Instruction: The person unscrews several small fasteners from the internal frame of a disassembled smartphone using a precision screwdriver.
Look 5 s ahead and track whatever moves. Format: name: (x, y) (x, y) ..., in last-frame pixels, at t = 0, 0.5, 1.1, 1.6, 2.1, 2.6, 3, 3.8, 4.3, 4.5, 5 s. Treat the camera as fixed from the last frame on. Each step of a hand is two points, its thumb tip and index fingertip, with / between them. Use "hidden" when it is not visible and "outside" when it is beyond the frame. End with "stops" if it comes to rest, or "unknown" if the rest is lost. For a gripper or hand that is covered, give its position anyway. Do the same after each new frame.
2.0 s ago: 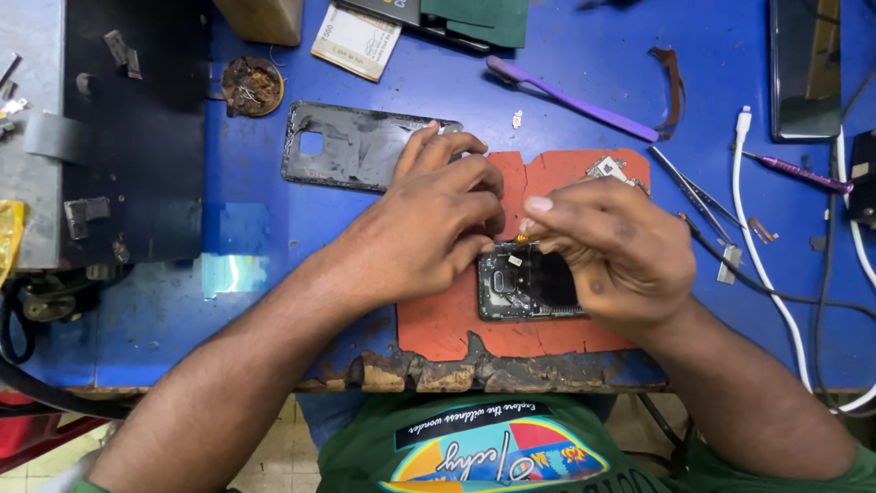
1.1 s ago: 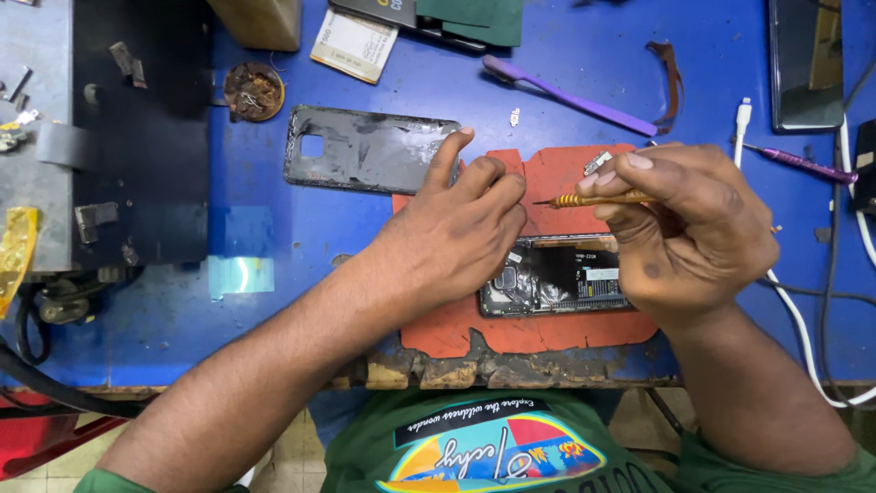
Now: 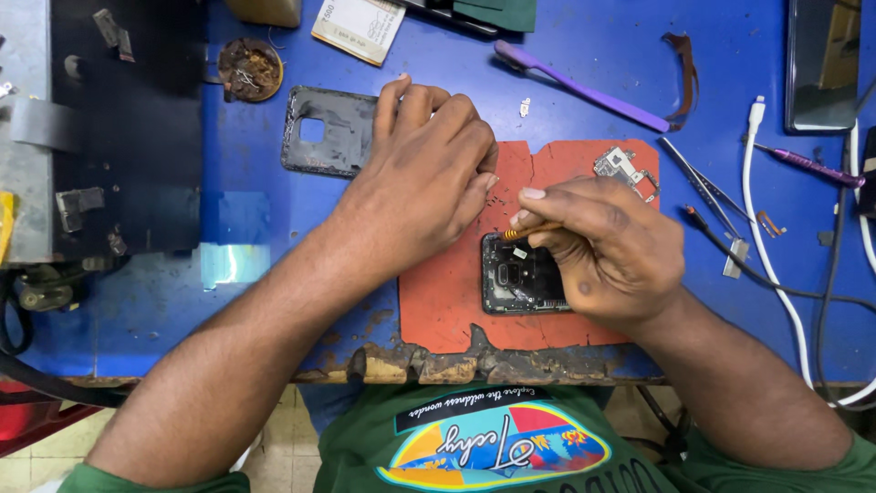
gold precision screwdriver: (528, 229) (514, 231) (498, 233) (501, 227) (531, 228) (537, 236) (518, 249) (505, 253) hidden hidden hidden
left hand: (487, 185)/(481, 158) (477, 259)/(485, 212) (476, 261)/(476, 216) (469, 261)/(473, 223) (470, 255)/(469, 224) (487, 203)/(491, 185) (479, 202)/(481, 189) (489, 240)/(497, 207) (486, 243)/(491, 216) stops
right hand: (532, 222)/(536, 195) (526, 228)/(505, 217) (534, 217)/(500, 211) (529, 219)/(500, 204) (541, 217)/(537, 193) (537, 224)/(534, 195) (529, 237)/(513, 220) (541, 245)/(499, 243) (549, 250)/(508, 245) (535, 244)/(503, 239) (535, 243)/(510, 232)

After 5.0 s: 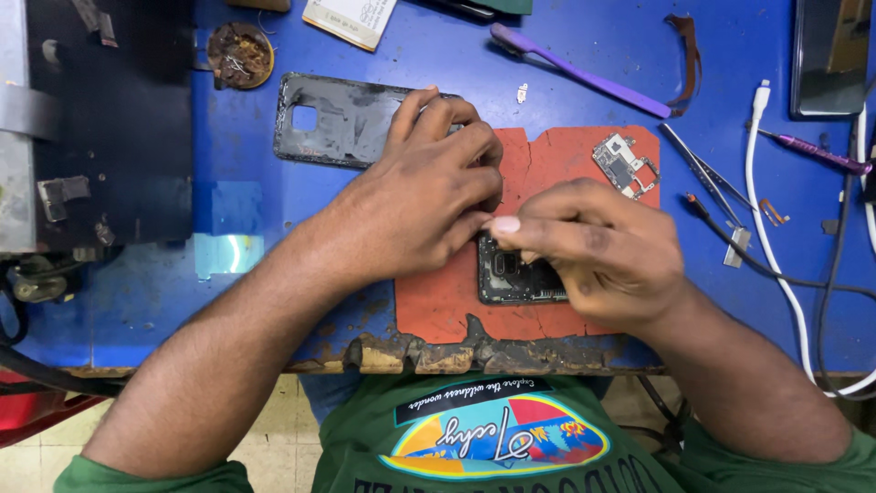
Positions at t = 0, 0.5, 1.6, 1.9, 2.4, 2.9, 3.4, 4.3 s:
gold precision screwdriver: hidden (554, 223) (524, 234) (516, 237) (526, 234) (538, 231) hidden hidden
left hand: (482, 227)/(486, 196) (480, 197)/(486, 183) (488, 236)/(496, 215) (482, 236)/(494, 216) (486, 233)/(499, 215) (494, 252)/(513, 215) (485, 189)/(490, 178) (486, 243)/(505, 214)
right hand: (532, 231)/(504, 219) (551, 214)/(548, 177) (547, 232)/(514, 234) (545, 234)/(517, 234) (527, 247)/(511, 223) (557, 221)/(546, 195) (529, 253)/(501, 241) (516, 283)/(485, 288)

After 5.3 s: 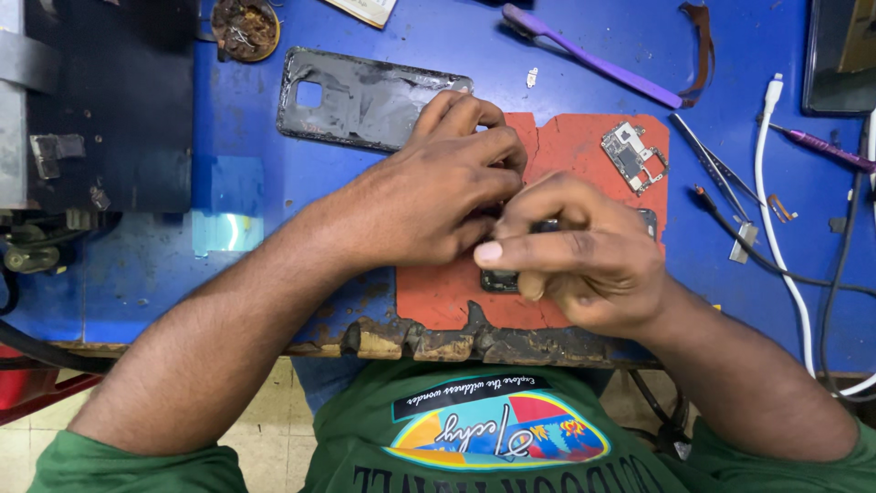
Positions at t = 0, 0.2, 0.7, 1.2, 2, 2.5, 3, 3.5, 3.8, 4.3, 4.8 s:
gold precision screwdriver: hidden hidden (534, 247) (556, 235) hidden hidden (518, 249) (535, 241) (534, 242) (545, 234) (528, 259)
left hand: (491, 233)/(510, 202) (490, 234)/(509, 203) (488, 228)/(509, 210) (497, 172)/(504, 162) (492, 184)/(495, 170) (490, 194)/(493, 180) (490, 193)/(502, 179) (486, 213)/(503, 194) (489, 208)/(517, 190) (482, 232)/(510, 205) (504, 171)/(512, 156)
right hand: (538, 256)/(497, 258) (536, 258)/(497, 251) (574, 236)/(551, 218) (564, 215)/(545, 189) (537, 278)/(511, 279) (562, 258)/(508, 266) (536, 245)/(505, 244) (557, 230)/(540, 211) (550, 225)/(531, 204) (560, 216)/(547, 198) (538, 247)/(521, 229)

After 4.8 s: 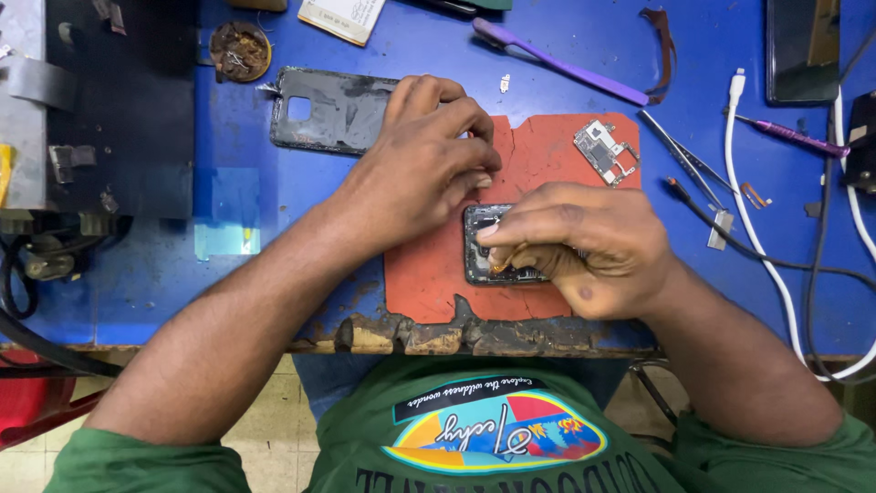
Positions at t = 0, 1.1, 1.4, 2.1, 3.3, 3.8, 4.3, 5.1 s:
gold precision screwdriver: (504, 260) hidden hidden hidden (482, 271) hidden hidden hidden
left hand: (484, 183)/(490, 168) (473, 241)/(498, 202) (475, 241)/(498, 204) (476, 238)/(498, 203) (477, 198)/(480, 185) (468, 216)/(485, 205) stops
right hand: (514, 249)/(494, 232) (530, 289)/(479, 296) (527, 294)/(476, 303) (499, 286)/(469, 292) (511, 260)/(476, 250) (488, 295)/(460, 297) (510, 286)/(463, 289) (507, 277)/(459, 288)

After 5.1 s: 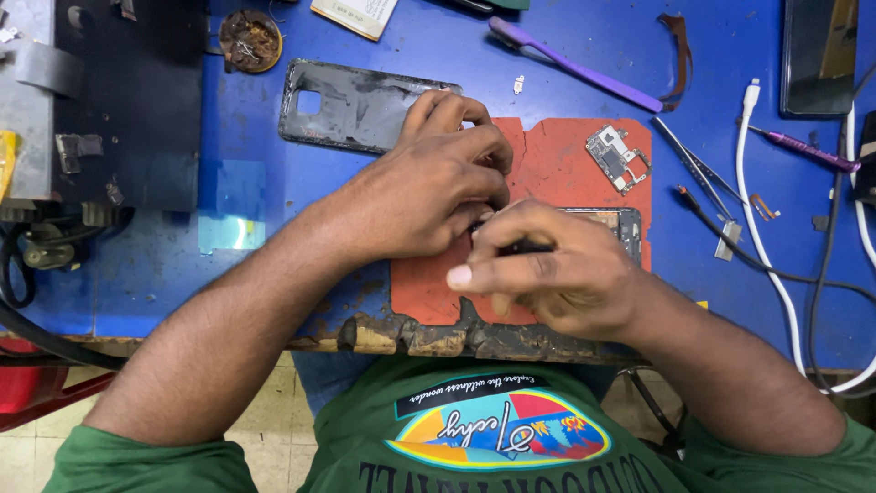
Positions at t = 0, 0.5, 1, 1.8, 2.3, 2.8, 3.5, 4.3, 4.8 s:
gold precision screwdriver: hidden hidden (649, 140) (691, 165) (607, 92) (660, 108) stops
red glue bottle with needle tip: hidden hidden hidden hidden hidden hidden (718, 284) (735, 291) (729, 282)
opened black smartphone: (557, 246) (557, 246) (557, 246) (557, 246) (557, 246) (557, 246) (575, 236) (561, 262) (560, 264)
left hand: (476, 214)/(496, 202) (484, 212)/(497, 199) (486, 173)/(489, 161) (203, 230)/(204, 208) unknown
right hand: (515, 277)/(469, 288) (540, 260)/(514, 252) (636, 135)/(683, 105) (700, 171)/(699, 132) (635, 69)/(648, 36) (666, 228)/(661, 210) (759, 282)/(685, 233) (708, 315)/(734, 264) (708, 298)/(725, 254)

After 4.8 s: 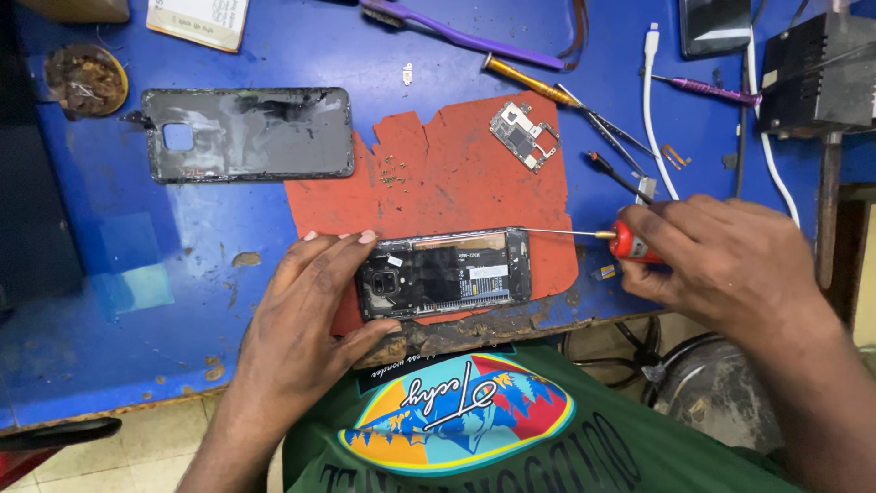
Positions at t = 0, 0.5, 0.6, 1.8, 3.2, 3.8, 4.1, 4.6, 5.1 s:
red glue bottle with needle tip: (641, 244) (653, 249) (653, 250) (629, 250) (613, 248) (599, 249) (591, 250) (581, 253) (566, 254)
right hand: (623, 261)/(634, 216) (642, 265)/(638, 215) (638, 266)/(638, 218) (617, 273)/(612, 223) (602, 274)/(595, 221) (587, 266)/(581, 222) (580, 267)/(575, 222) (568, 270)/(563, 224) (552, 274)/(544, 225)

